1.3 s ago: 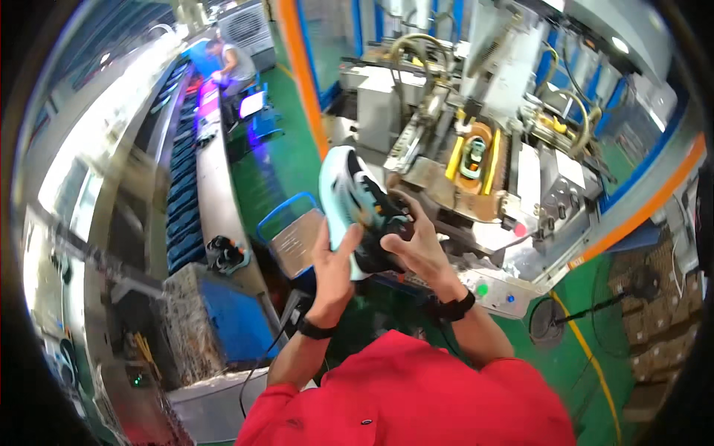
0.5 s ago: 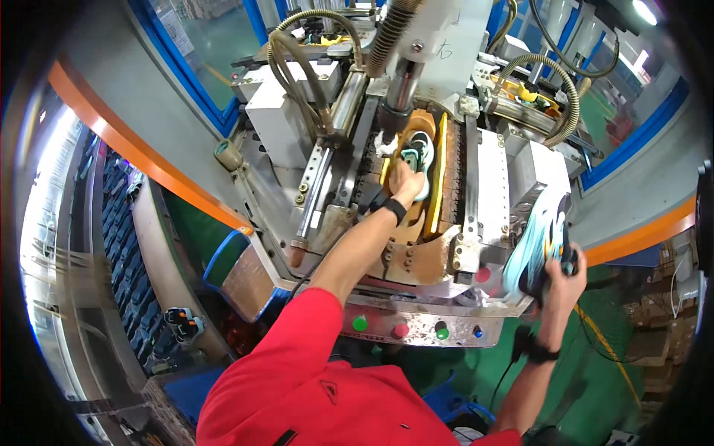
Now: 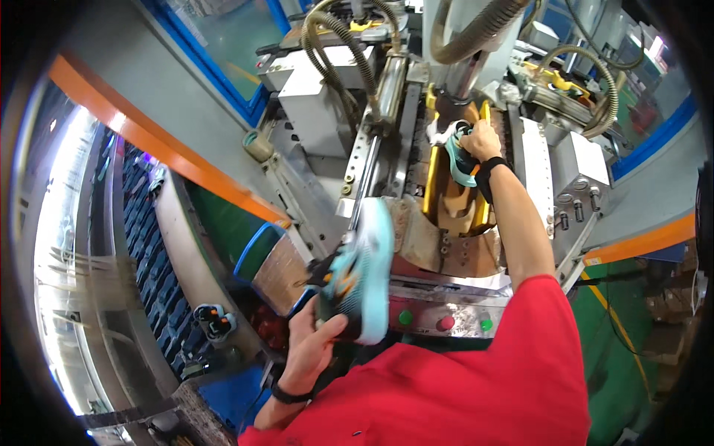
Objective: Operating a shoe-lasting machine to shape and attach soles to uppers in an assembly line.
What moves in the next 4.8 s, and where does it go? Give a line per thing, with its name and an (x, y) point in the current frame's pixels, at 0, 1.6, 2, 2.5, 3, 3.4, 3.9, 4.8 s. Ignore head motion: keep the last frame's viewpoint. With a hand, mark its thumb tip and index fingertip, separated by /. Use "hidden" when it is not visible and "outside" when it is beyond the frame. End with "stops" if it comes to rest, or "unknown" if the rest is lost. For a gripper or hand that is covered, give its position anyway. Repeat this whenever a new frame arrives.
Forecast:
black and mint sneaker: (461, 154) outside hidden hidden hidden hidden hidden hidden
black and mint sneaker: (355, 273) (334, 406) outside outside outside outside outside outside
left hand: (343, 315)/(340, 289) (341, 421)/(342, 415) outside outside outside outside outside (460, 185)/(438, 181)
right hand: (466, 140)/(479, 130) outside unknown

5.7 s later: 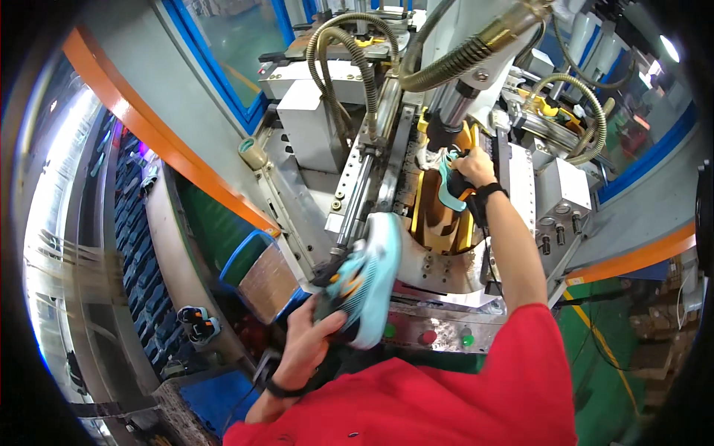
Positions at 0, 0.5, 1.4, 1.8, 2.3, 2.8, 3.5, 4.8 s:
black and mint sneaker: (359, 282) (281, 345) (327, 361) (332, 383) (335, 397) (322, 424) outside hidden
black and mint sneaker: hidden hidden hidden hidden hidden hidden (82, 393) outside
left hand: (342, 312)/(340, 289) (273, 365)/(274, 358) (320, 383)/(320, 376) (328, 404)/(327, 396) (333, 417)/(332, 409) (328, 434)/(330, 430) outside outside/(224, 438)
right hand: (459, 163)/(472, 159) (420, 219)/(428, 205) (364, 323)/(364, 313) (366, 326)/(363, 317) (370, 327)/(364, 317) (314, 334)/(306, 325) unknown

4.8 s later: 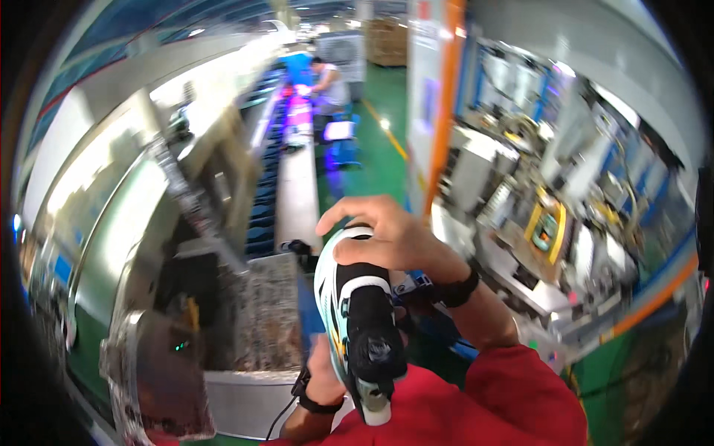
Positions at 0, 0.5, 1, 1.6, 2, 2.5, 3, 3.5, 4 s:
black and mint sneaker: (359, 318) (555, 254) (615, 283) (594, 243) (539, 232) (548, 226) (548, 226) (548, 226) hidden
black and mint sneaker: (544, 231) (544, 231) (543, 231) (544, 244) (494, 228) (482, 232) (509, 253) (520, 297) (417, 368)
left hand: (297, 329)/(367, 309) (534, 265)/(519, 241) (538, 238)/(529, 233) (535, 239)/(536, 244) (474, 242)/(469, 240) (448, 253)/(452, 251) (474, 260)/(479, 258) (501, 334)/(480, 304) (428, 380)/(419, 378)
right hand: (341, 245)/(329, 225) (538, 278)/(544, 258) (596, 318)/(603, 315) (599, 246)/(605, 247) (544, 225)/(551, 224) (483, 288)/(486, 282) (484, 289)/(485, 282) (520, 314)/(500, 305) (434, 370)/(411, 354)

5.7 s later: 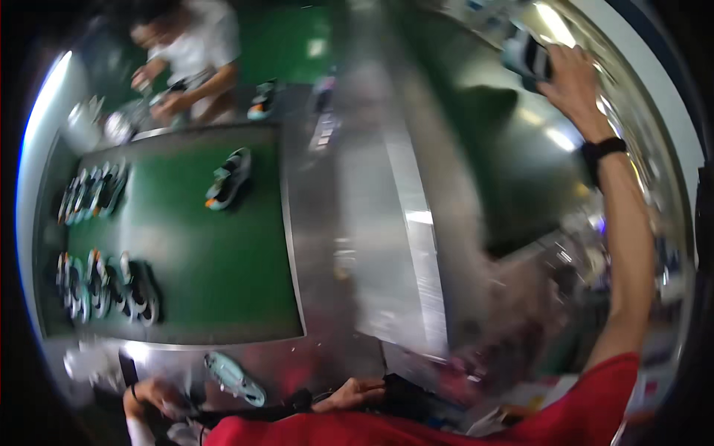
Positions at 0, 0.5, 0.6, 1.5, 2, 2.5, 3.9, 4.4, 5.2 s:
black and mint sneaker: (528, 58) (603, 408) (561, 437) outside outside outside outside outside hidden
left hand: (378, 395)/(381, 387) (507, 439)/(518, 400) outside/(544, 410) outside outside outside outside outside (338, 390)/(332, 384)
right hand: (545, 78)/(549, 46) (581, 441)/(607, 425) outside outside unknown

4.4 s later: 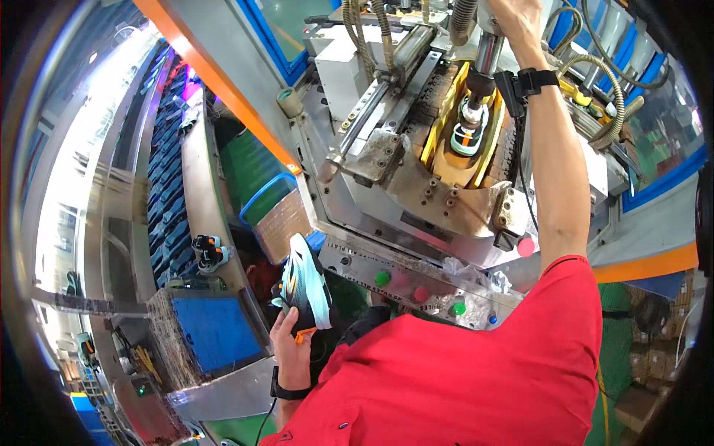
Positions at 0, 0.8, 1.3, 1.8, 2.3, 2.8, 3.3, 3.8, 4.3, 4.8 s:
black and mint sneaker: hidden hidden hidden hidden hidden (465, 134) (465, 134) (472, 137) (356, 205) (274, 258)
black and mint sneaker: (303, 287) (244, 432) outside outside outside hidden hidden hidden hidden hidden
black and mint sneaker: hidden (98, 368) (98, 368) (100, 375) (78, 367) (252, 265) (532, 244) (578, 244) (472, 134) (466, 129)
left hand: (293, 310)/(294, 299) (285, 403)/(287, 403) (285, 436)/outside (280, 438)/(282, 445) (223, 403)/(224, 394) (233, 299)/(252, 268) (455, 160)/(441, 148) (473, 142)/(465, 138) (331, 234)/(339, 218) (264, 282)/(268, 279)

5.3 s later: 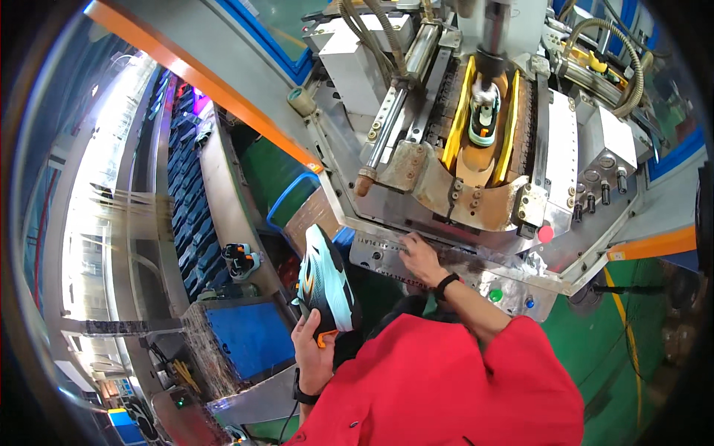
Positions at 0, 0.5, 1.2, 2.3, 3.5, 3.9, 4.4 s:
black and mint sneaker: (325, 282) (327, 302) (321, 361) (320, 444) hidden hidden hidden
black and mint sneaker: hidden hidden hidden hidden hidden (403, 250) (487, 118)
black and mint sneaker: (145, 416) (145, 416) (145, 416) (145, 416) (156, 409) (270, 278) (568, 217)
left hand: (312, 314)/(317, 309) (316, 326)/(322, 319) (341, 377)/(325, 369) (325, 436)/(329, 445) (214, 410)/(214, 383) (250, 310)/(271, 275) (484, 134)/(459, 120)
right hand: (402, 247)/(402, 240) outside outside (149, 428)/(147, 436) (116, 386)/(111, 376) (285, 312)/(282, 245) (574, 246)/(589, 223)

